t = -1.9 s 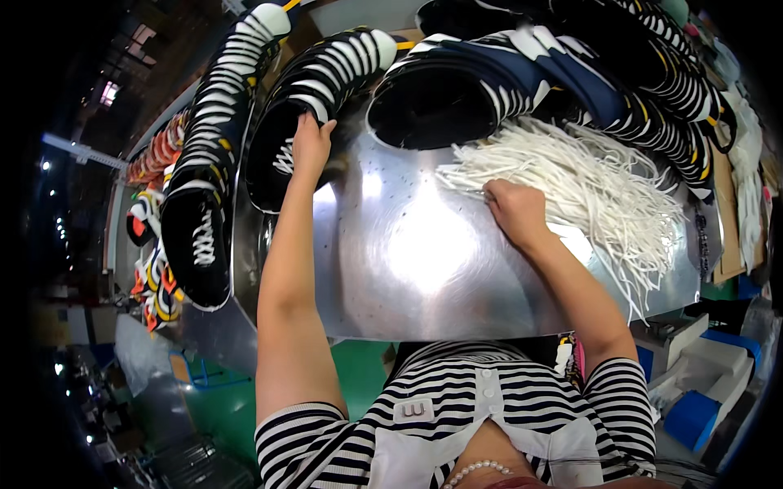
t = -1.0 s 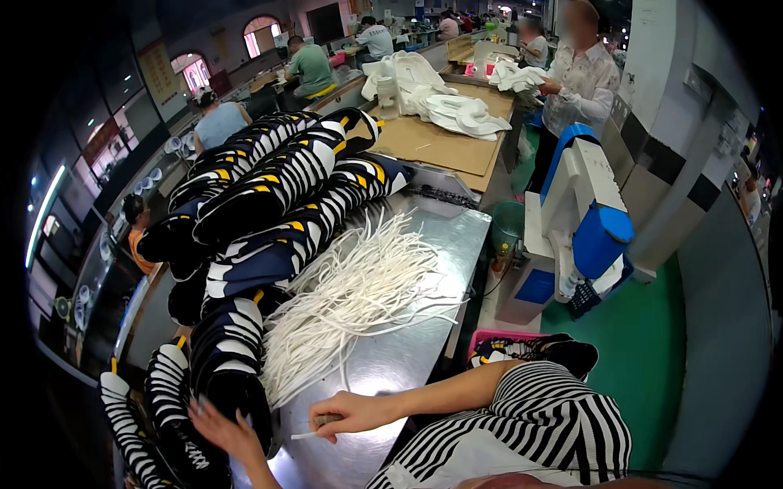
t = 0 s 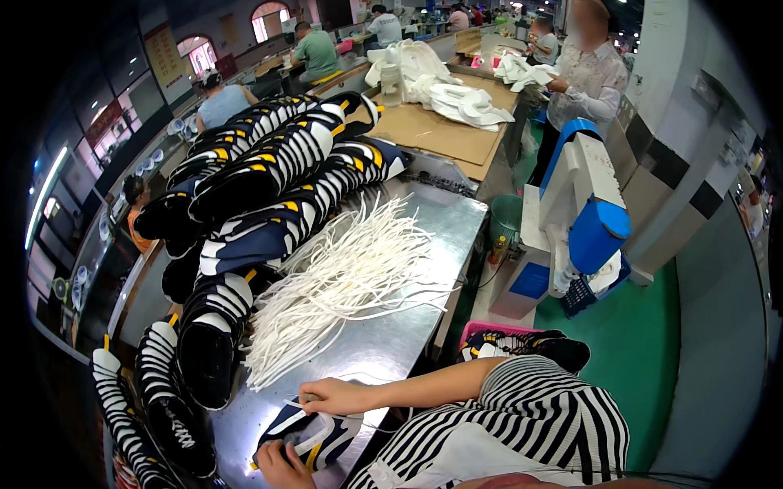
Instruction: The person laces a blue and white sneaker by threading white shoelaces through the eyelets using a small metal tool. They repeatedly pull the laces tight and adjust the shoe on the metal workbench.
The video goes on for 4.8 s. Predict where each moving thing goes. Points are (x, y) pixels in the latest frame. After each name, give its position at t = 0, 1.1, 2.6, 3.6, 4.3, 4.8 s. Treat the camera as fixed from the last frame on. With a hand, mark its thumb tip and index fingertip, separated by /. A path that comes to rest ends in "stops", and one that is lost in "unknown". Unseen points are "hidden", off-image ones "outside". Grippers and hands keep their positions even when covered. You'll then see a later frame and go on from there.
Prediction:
navy and white sneaker upper: (308, 440) (285, 420) (289, 422) (293, 425) (300, 418) (300, 414)
white shoelace: (349, 413) (341, 421) (337, 412) (336, 409) (304, 386) (300, 390)
small metal lacing awl: hidden (319, 394) (313, 355) (330, 388) (341, 391) (340, 396)
left hand: (290, 444)/(283, 442) (301, 410)/(302, 404) (313, 433)/(298, 425) (311, 432)/(301, 426) (311, 398)/(307, 411) (323, 405)/(316, 414)
right hand: (304, 408)/(305, 406) (311, 408)/(314, 407) (307, 368)/(309, 360) (324, 405)/(323, 400) (330, 397)/(333, 393) (333, 404)/(337, 398)

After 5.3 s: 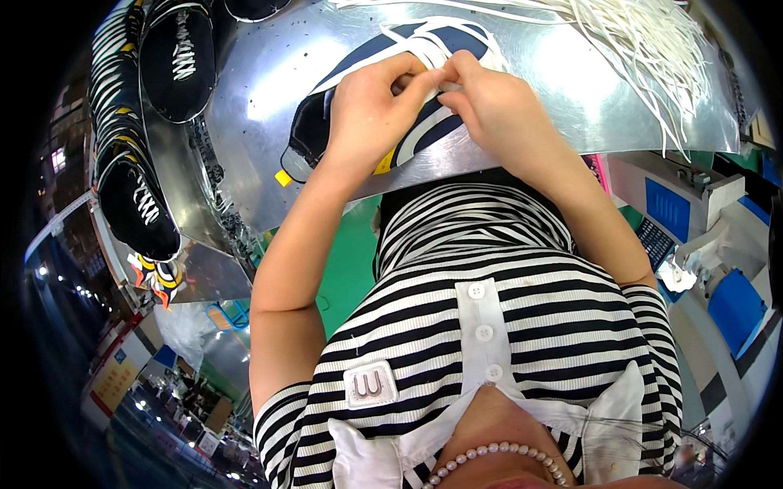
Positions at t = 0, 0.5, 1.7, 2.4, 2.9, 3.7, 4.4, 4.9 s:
navy and white sneaker upper: (391, 88) (405, 88) (349, 83) (409, 69) (435, 76) stops
white shoelace: (428, 42) (434, 45) (445, 142) (326, 82) (454, 80) (498, 85) (536, 8) (484, 56)
small metal lacing awl: (450, 87) (474, 93) (513, 45) (580, 52) (598, 54) (553, 32) outside (560, 16)
left hand: (436, 78)/(426, 83) (438, 73)/(420, 82) (417, 101)/(416, 104) (178, 137)/(176, 139) (381, 66)/(376, 63) (450, 90)/(449, 75) (455, 49)/(469, 38) (457, 14)/(479, 3)
right hand: (440, 95)/(452, 82) (471, 100)/(483, 94) (469, 57)/(485, 28) (543, 46)/(549, 37) (567, 43)/(567, 34) (534, 43)/(493, 33) (588, 2)/outside (541, 13)/(479, 5)

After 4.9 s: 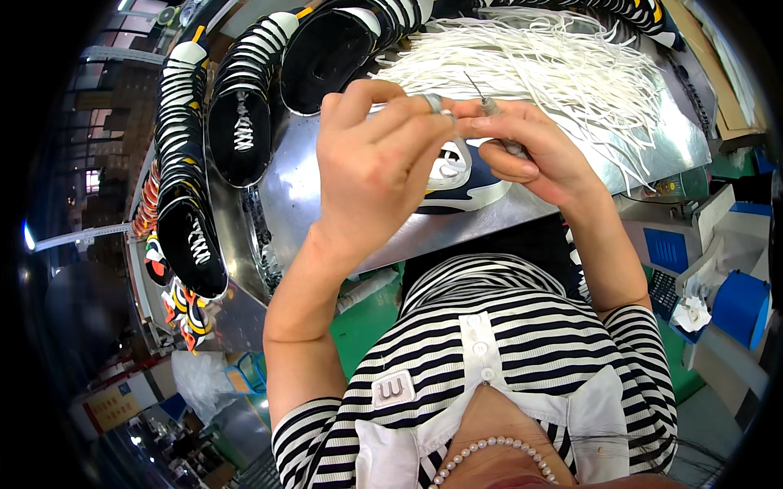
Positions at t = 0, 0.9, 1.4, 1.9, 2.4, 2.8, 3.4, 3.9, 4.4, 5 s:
navy and white sneaker upper: (443, 169) (419, 166) (415, 165) (416, 175) (413, 177) (408, 181) (404, 174) (408, 178) (409, 181) (418, 184)
white shoelace: (450, 153) (424, 174) (457, 168) (453, 187) (454, 194) (451, 197) (458, 196) (469, 179) (459, 189) (429, 184)
small metal lacing awl: (494, 115) (499, 135) (487, 146) (471, 169) (477, 177) (442, 171) (470, 183) (556, 147) (446, 135) (457, 119)
left hand: (433, 130)/(440, 124) (351, 177)/(356, 175) (410, 166)/(402, 159) (435, 161)/(433, 181) (439, 176)/(432, 179) (430, 180)/(435, 191) (429, 168)/(429, 186) (424, 169)/(418, 185) (436, 171)/(428, 160) (387, 217)/(375, 211)
right hand: (481, 117)/(448, 119) (486, 135)/(479, 123) (461, 154)/(459, 142) (452, 177)/(457, 153) (463, 180)/(463, 171) (448, 174)/(446, 163) (447, 195)/(451, 188) (536, 154)/(536, 147) (443, 140)/(436, 125) (449, 122)/(451, 112)

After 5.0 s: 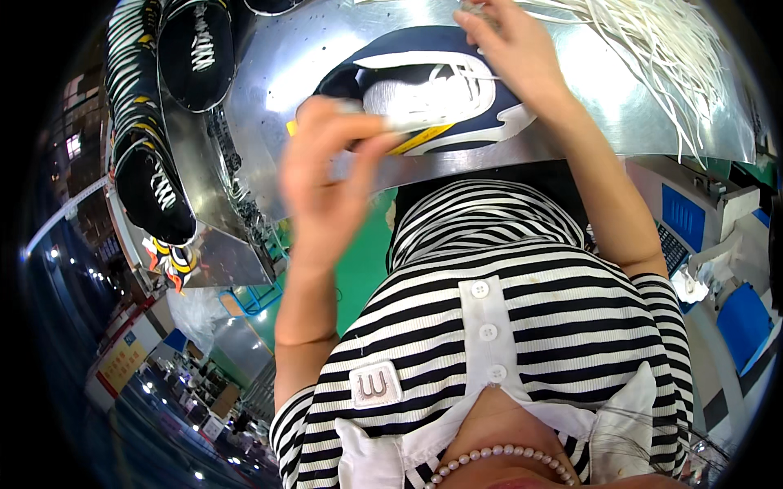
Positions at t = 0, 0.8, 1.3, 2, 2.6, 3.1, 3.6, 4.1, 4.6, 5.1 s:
navy and white sneaker upper: (422, 93) (421, 92) (420, 91) (412, 110) (403, 113) (406, 106) (412, 100) (419, 86) (414, 56) (354, 6)
white shoelace: (443, 95) (456, 91) (454, 75) (450, 127) (458, 118) (454, 120) (468, 97) (472, 78) (481, 58) (454, 23)
small metal lacing awl: (482, 15) (486, 127) (480, 117) (471, 102) (466, 66) (489, 105) (540, 78) (558, 74) (538, 114) (503, 58)
left hand: (377, 141)/(359, 134) (448, 125)/(432, 115) (454, 125)/(443, 116) (456, 154)/(439, 146) (434, 98)/(404, 82) (428, 106)/(401, 89) (425, 96)/(403, 69) (445, 137)/(418, 87) (448, 90)/(437, 62) (417, 66)/(418, 47)
right hand: (471, 16)/(474, 5) (479, 127)/(488, 124) (459, 120)/(474, 107) (454, 112)/(444, 98) (439, 79)/(436, 73) (469, 109)/(475, 96) (514, 95)/(516, 70) (540, 91)/(540, 73) (522, 131)/(512, 115) (470, 76)/(462, 76)

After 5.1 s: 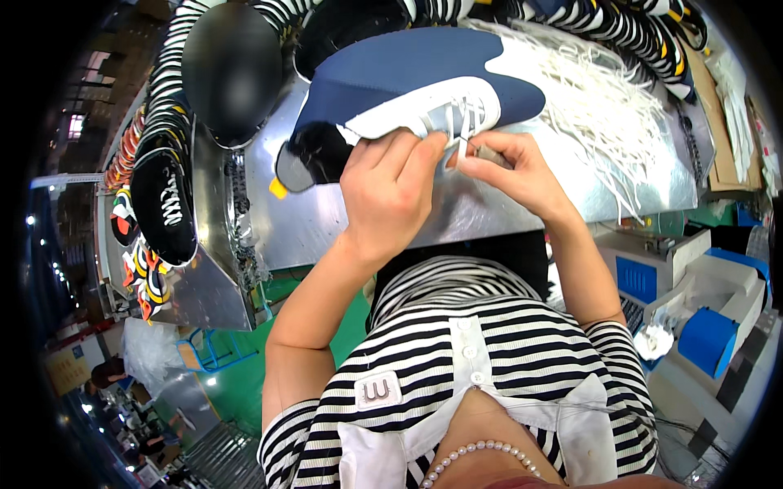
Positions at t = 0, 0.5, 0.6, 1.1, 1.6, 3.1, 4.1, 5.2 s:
navy and white sneaker upper: (406, 104) (415, 115) (424, 148) (422, 151) (431, 151) (433, 168) (422, 174) (423, 180)
white shoelace: (460, 127) (459, 158) (464, 160) (457, 149) (461, 143) (472, 176) (453, 182) (449, 184)
small metal lacing awl: (487, 154) (484, 241) (501, 209) (490, 137) (498, 191) hidden (487, 172) (493, 161)
left hand: (432, 154)/(439, 141) (430, 159)/(425, 138) (442, 174)/(438, 154) (450, 178)/(438, 159) (456, 174)/(435, 165) (448, 208)/(443, 195) (442, 175)/(418, 153) (431, 184)/(414, 144)
right hand: (465, 165)/(458, 165) (463, 239)/(455, 233) (471, 214)/(463, 206) (462, 136)/(461, 129) (483, 187)/(490, 185) (554, 54)/(540, 41) (467, 174)/(473, 169) (465, 165)/(462, 146)

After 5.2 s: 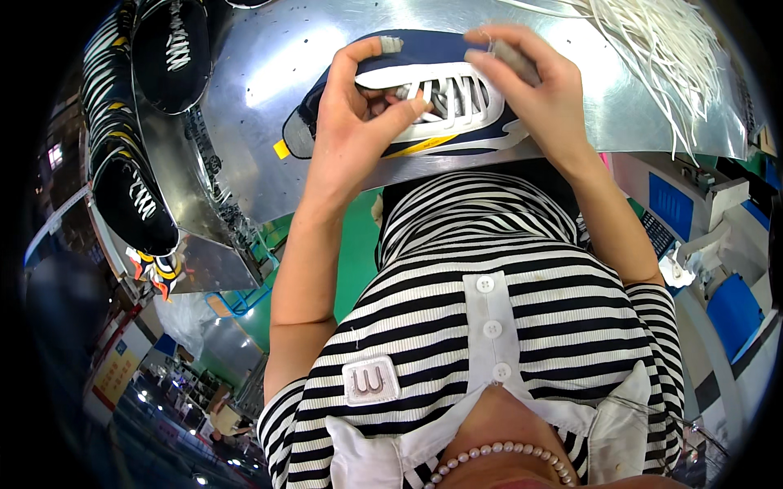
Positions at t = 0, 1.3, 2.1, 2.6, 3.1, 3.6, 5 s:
navy and white sneaker upper: (410, 95) (424, 66) (429, 69) (431, 66) (434, 79) (456, 87) (399, 86)
white shoelace: (450, 98) (454, 71) (464, 71) (468, 67) (478, 81) hidden hidden
small metal lacing awl: (514, 60) (541, 122) (511, 108) (512, 70) (512, 37) hidden (507, 82)
left hand: (423, 98)/(391, 47) (421, 114)/(381, 59) (446, 101)/(415, 81) (456, 122)/(444, 96) (447, 132)/(429, 120) (429, 80)/(426, 51) (372, 110)/(379, 92)
right hand: (472, 67)/(464, 41) (498, 125)/(494, 111) (475, 108)/(486, 91) (467, 101)/(479, 105) (489, 36)/(494, 30) (461, 62)/(457, 45) (484, 91)/(486, 86)

